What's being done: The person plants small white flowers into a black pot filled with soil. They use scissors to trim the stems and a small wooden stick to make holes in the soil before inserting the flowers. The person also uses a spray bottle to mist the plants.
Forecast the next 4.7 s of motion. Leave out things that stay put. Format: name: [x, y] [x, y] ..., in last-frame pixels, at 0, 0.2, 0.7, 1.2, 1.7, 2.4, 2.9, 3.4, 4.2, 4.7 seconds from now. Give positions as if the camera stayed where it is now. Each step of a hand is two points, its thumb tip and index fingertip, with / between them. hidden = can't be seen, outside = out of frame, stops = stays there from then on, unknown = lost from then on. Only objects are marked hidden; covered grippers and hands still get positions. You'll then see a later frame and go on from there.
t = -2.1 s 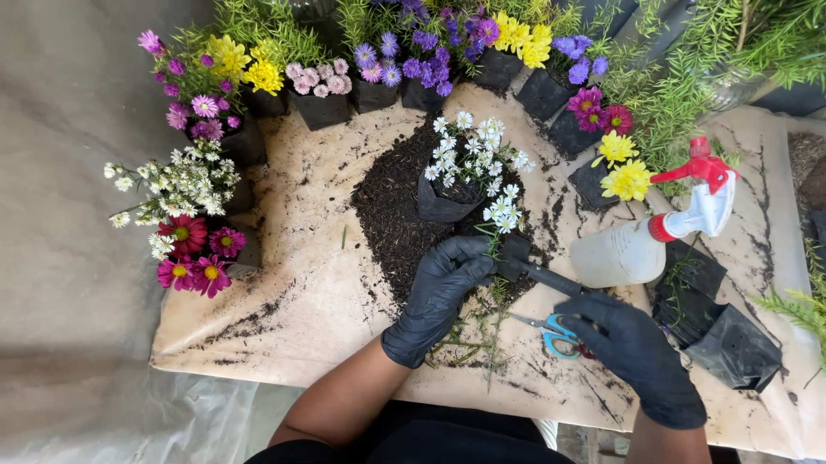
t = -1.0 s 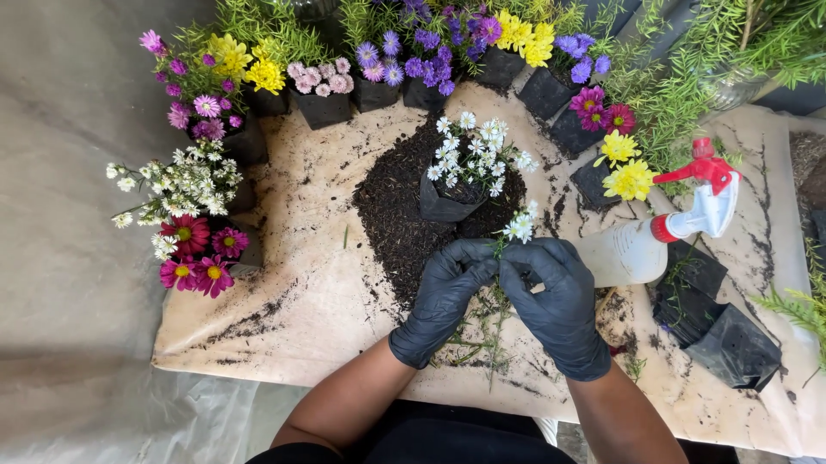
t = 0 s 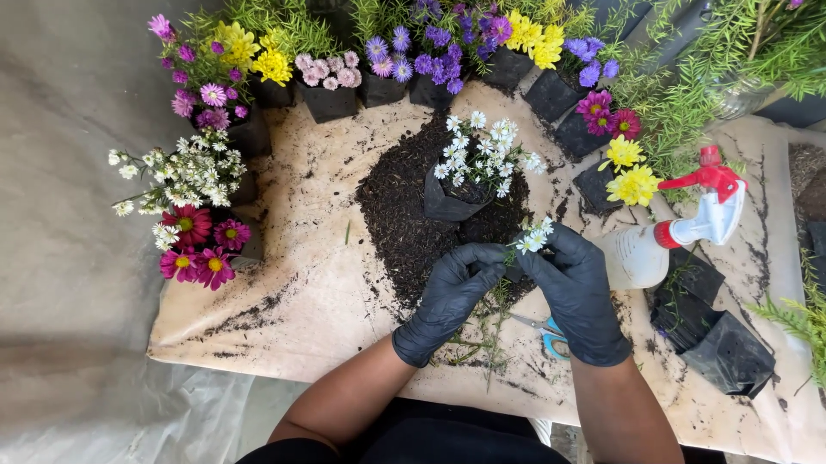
white flower sprig: [532, 240] [529, 241] [533, 235] [504, 208] [483, 183] [476, 177] [473, 177] [472, 179] [474, 187] [489, 186]
left hand: [505, 261]/[503, 250] [502, 257]/[502, 247] [483, 253]/[486, 246] [440, 255]/[439, 258] [441, 250]/[441, 254] [440, 250]/[441, 254] [440, 249]/[442, 253] [439, 248]/[441, 252] [441, 242]/[441, 250] [436, 247]/[436, 246]
right hand: [519, 249]/[521, 232] [510, 252]/[515, 229] [518, 240]/[520, 221] [493, 197]/[502, 185] [476, 179]/[487, 161] [467, 176]/[503, 130] [466, 175]/[478, 162] [468, 179]/[481, 158] [461, 188]/[464, 163] [599, 306]/[592, 294]

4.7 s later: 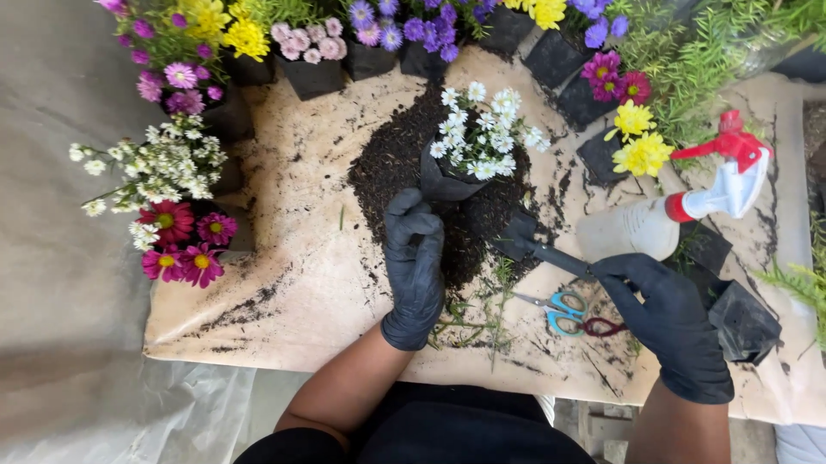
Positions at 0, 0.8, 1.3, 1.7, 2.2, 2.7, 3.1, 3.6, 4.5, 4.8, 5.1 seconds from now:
thin wooden stick: hidden hidden hidden hidden hidden [596, 244] [571, 226] [568, 230] [568, 227] [560, 227] [566, 224]
left hand: [436, 227]/[436, 227] [434, 228]/[445, 217] [489, 175]/[529, 129] [485, 171]/[519, 123] [472, 166]/[494, 102] [463, 165]/[491, 103] [463, 161]/[492, 101] [463, 169]/[493, 103] [472, 167]/[492, 100] stops
right hand: [607, 279]/[600, 268] [597, 303]/[583, 291] [599, 303]/[587, 297] [633, 302]/[617, 288] [711, 336]/[694, 312] [640, 271]/[621, 257] [614, 246]/[590, 236] [616, 253]/[589, 242] [610, 247]/[584, 236] [599, 245]/[575, 234] [612, 247]/[585, 236]

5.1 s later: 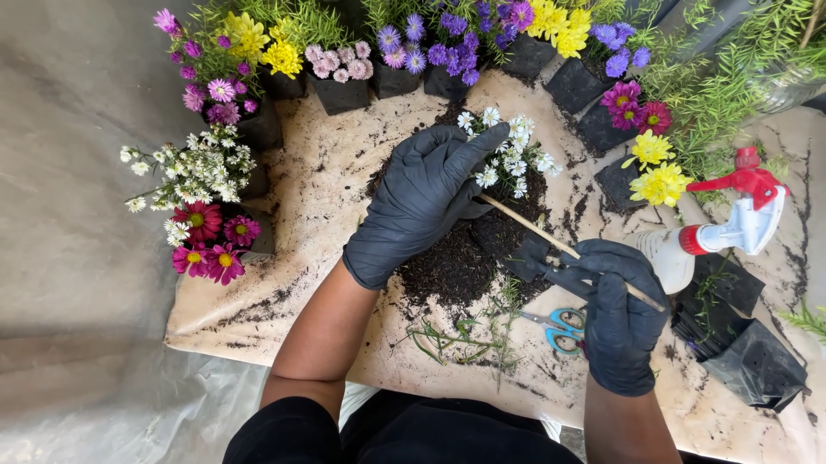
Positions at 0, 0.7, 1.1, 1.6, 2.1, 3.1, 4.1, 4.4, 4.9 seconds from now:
white flower sprig: hidden hidden hidden hidden hidden hidden outside [781, 140] hidden
thin wooden stick: [570, 251] [618, 320] stops
blue-handled scissors: [559, 326] [559, 326] [559, 326] [557, 324] [575, 330] [563, 310] outside outside outside
left hand: [478, 187]/[500, 130] [427, 195]/[420, 140] [427, 210]/[430, 175] [417, 220]/[432, 213] [420, 228]/[440, 217] [459, 261]/[489, 248] [807, 145]/outside [824, 85]/[797, 114] [769, 110]/[800, 82]
right hand: [614, 276]/[588, 264] [656, 364]/[641, 331] [617, 347]/[608, 326] [562, 336]/[561, 313] [584, 343]/[571, 319] [563, 317]/[548, 300] outside [820, 165]/outside [823, 181]/outside

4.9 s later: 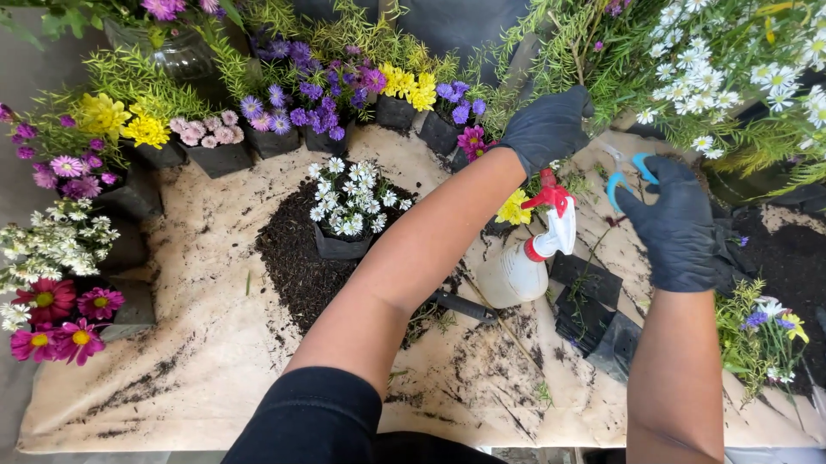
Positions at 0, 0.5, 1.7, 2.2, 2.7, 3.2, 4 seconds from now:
white flower sprig: hidden hidden [495, 224] [375, 287] [401, 322] [383, 289] [388, 282]
blue-handled scissors: [625, 174] [622, 164] [495, 340] [467, 336] stops
left hand: [572, 137]/[587, 114] [561, 140]/[575, 123] [463, 262]/[455, 251] [338, 306]/[343, 293] [380, 325]/[378, 308] [379, 311]/[383, 286] [377, 299]/[376, 303]
right hand: [617, 187]/[644, 158] [619, 174]/[614, 174] [494, 353]/[496, 342] [479, 350]/[484, 333] [416, 331]/[414, 317] [412, 329]/[407, 321] [407, 330]/[398, 322]

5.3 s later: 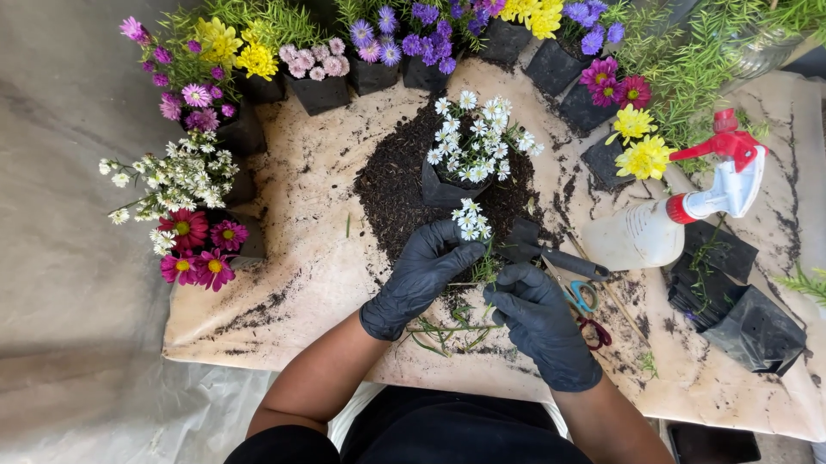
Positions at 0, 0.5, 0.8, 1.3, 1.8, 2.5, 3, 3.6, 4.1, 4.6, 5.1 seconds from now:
white flower sprig: [472, 227] [475, 224] [482, 231] [477, 223] [509, 244] [538, 222] [530, 227] [501, 238] stops
left hand: [485, 244]/[478, 248] [482, 243]/[477, 250] [498, 243]/[487, 253] [486, 239]/[479, 246] [493, 254]/[498, 250] [505, 274]/[505, 251] [500, 262]/[497, 244] [486, 255]/[483, 242] [489, 253]/[484, 239] [487, 257]/[482, 243] [476, 253]/[477, 239]
right hand: [499, 293]/[500, 282] [510, 280]/[501, 273] [502, 280]/[503, 275] [489, 298]/[492, 293] [501, 274]/[508, 260] [530, 258]/[532, 240] [511, 259]/[518, 240] [494, 269]/[502, 251] stops

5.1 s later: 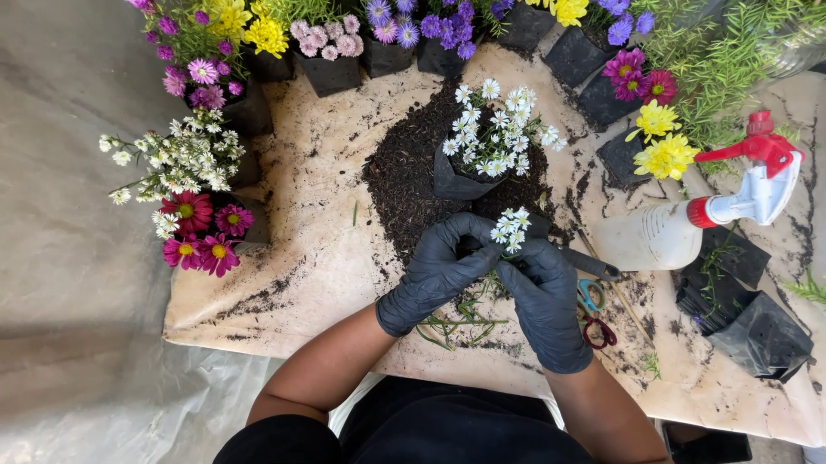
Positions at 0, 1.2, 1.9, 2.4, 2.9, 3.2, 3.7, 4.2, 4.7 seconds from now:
white flower sprig: [510, 232] [504, 230] [551, 219] [549, 222] [538, 229] [574, 211] [594, 187] [605, 194] [562, 190]
left hand: [489, 249]/[489, 234] [494, 247]/[494, 237] [516, 273]/[518, 256] [507, 262]/[512, 246] [496, 247]/[503, 234] [481, 237]/[480, 218] [522, 217]/[538, 164] [515, 211]/[533, 164] [493, 169]/[493, 145]
right hand: [501, 262]/[508, 246] [507, 257]/[512, 242] [533, 247]/[536, 231] [532, 245]/[537, 217] [522, 240]/[531, 212] [536, 221]/[543, 201] [553, 194]/[565, 175] [567, 196]/[573, 185] [537, 185]/[551, 169]

